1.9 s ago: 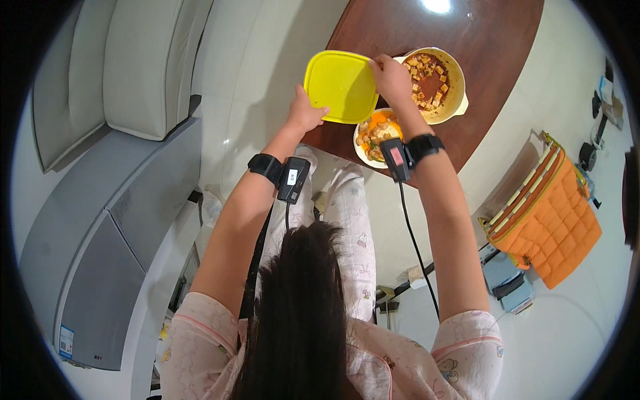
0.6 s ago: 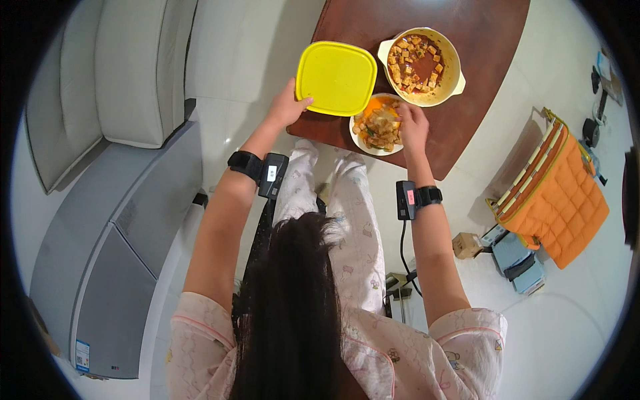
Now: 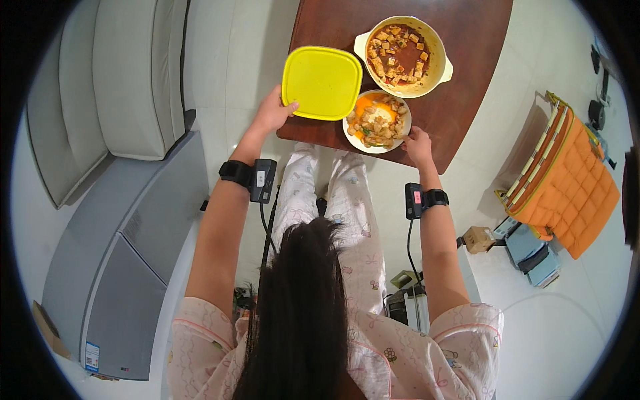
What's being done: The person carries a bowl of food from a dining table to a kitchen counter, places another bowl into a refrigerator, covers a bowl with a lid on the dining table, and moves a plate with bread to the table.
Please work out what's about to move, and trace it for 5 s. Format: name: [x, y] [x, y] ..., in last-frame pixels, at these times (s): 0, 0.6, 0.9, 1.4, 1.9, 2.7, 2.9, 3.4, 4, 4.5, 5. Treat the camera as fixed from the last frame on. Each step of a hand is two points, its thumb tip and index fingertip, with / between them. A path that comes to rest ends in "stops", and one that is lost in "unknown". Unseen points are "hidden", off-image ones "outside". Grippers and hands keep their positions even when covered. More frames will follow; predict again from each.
container with yellow lid: [322, 83] [325, 94] [321, 92] [315, 98] [315, 96] [315, 115] [315, 97] [314, 97] [309, 104] stops
two-handled pot of tofu: [404, 57] [404, 57] [404, 57] [400, 56] [388, 59] [384, 78] [387, 60] [385, 58] [379, 64] stops
white bowl of egg and meat: [377, 121] [392, 130] stops
left hand: [297, 103]/[292, 90] [293, 109]/[294, 97] [288, 108]/[290, 97] [287, 120]/[288, 109] [289, 120]/[289, 110] [290, 115]/[278, 103] [288, 94]/[277, 90] [284, 100]/[276, 101] [280, 88]/[282, 106] [219, 147]/[214, 184] [98, 242]/[116, 272]
right hand: [404, 136]/[404, 132] [446, 104]/[446, 97] [445, 74]/[442, 68] [438, 75]/[437, 65] [417, 82]/[426, 77] [424, 109]/[429, 106] [428, 86]/[427, 86] [427, 93]/[421, 99] [424, 102]/[417, 115] [454, 143]/[445, 167] [463, 244]/[425, 299]

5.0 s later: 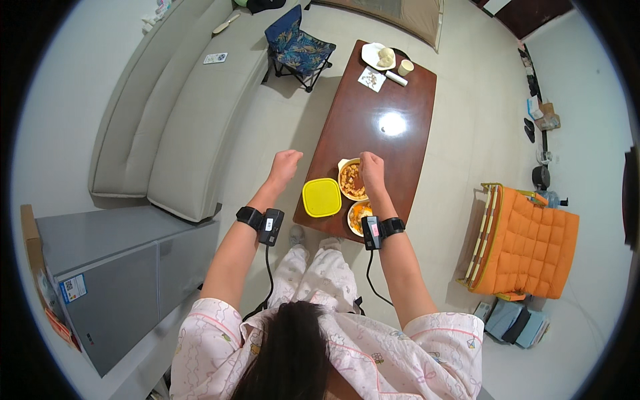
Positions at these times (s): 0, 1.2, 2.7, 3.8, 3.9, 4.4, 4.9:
white hexagonal plate: [378, 56] [378, 56] [378, 56] [377, 46] [377, 42] [373, 32] [376, 78]
large round steamed bun: [386, 54] [386, 54] [386, 54] [385, 47] [383, 41] [376, 32] [382, 79]
small piece of steamed bun: [385, 63] [385, 63] [385, 63] [385, 58] [384, 53] [383, 42] [384, 95]
left hand: [300, 153]/[294, 164] [233, 121]/[227, 130] [339, 2]/[335, 1] [368, 27]/[370, 27] [367, 24]/[369, 23] [361, 20]/[362, 20] [362, 64]/[365, 64]
right hand: [363, 154]/[362, 164] [294, 113]/[292, 121] [382, 23]/[379, 23] [386, 47]/[385, 47] [387, 44]/[385, 44] [384, 37]/[383, 38] [387, 84]/[388, 83]

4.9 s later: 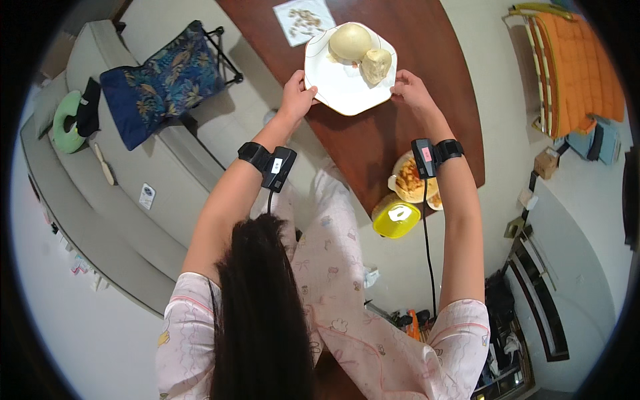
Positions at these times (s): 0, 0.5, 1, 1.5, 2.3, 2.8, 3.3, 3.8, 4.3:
white hexagonal plate: [350, 69] [431, 112] [459, 132] [458, 138] [463, 147] stops
large round steamed bun: [350, 43] [439, 93] [470, 120] [468, 126] [483, 139] [481, 139] [467, 144] stops
small piece of steamed bun: [376, 66] [445, 116] [465, 141] [462, 146] [469, 149] [469, 148] [464, 157] [461, 160] [470, 153]
left hand: [316, 91]/[317, 80] [414, 117]/[412, 109] [452, 129]/[452, 120] [451, 136]/[451, 130] [489, 140]/[498, 140] [484, 136]/[492, 137] [466, 147]/[480, 141] [462, 145]/[476, 137] [461, 148]/[473, 139]
right hand: [390, 90]/[388, 84] [454, 138]/[455, 134] [469, 160]/[470, 157] [464, 164]/[465, 162] [476, 158]/[489, 150] [474, 154]/[486, 152] [470, 160]/[482, 159] [467, 166]/[476, 156] [469, 160]/[481, 153]

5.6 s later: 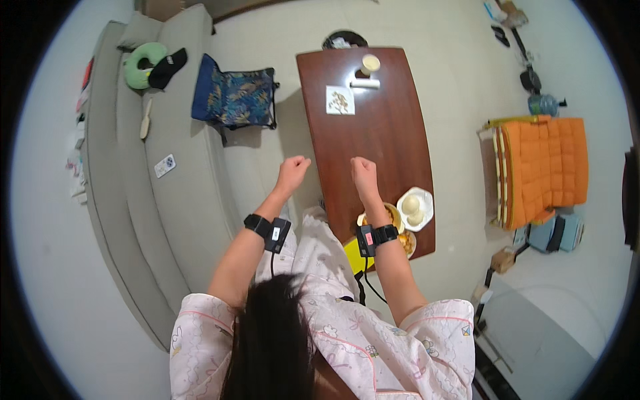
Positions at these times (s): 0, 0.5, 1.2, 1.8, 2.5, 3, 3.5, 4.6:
left hand: [308, 164]/[301, 175] [251, 238]/[244, 248] [404, 345]/[399, 347] [424, 373]/[425, 372] outside outside outside outside
right hand: [354, 164]/[358, 175] [343, 259]/[344, 272] [396, 372]/[389, 376] [392, 395]/[387, 396] outside outside outside outside

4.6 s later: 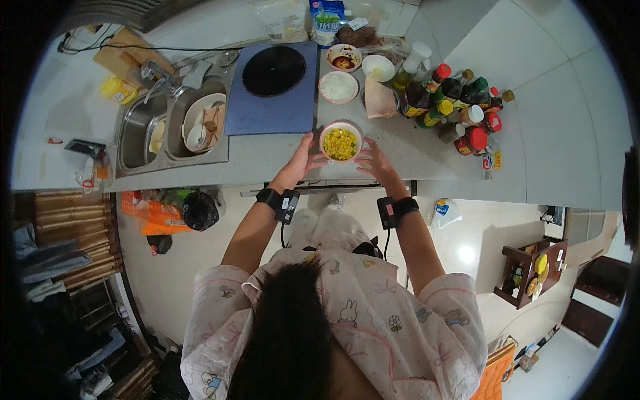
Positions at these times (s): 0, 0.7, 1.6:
small bowl of corn: [340, 143] [367, 144] [465, 279]
left hand: [311, 134]/[316, 135] [361, 124]/[363, 126] [497, 291]/[495, 286]
right hand: [373, 141]/[365, 139] [386, 146]/[392, 135] [497, 313]/[493, 305]

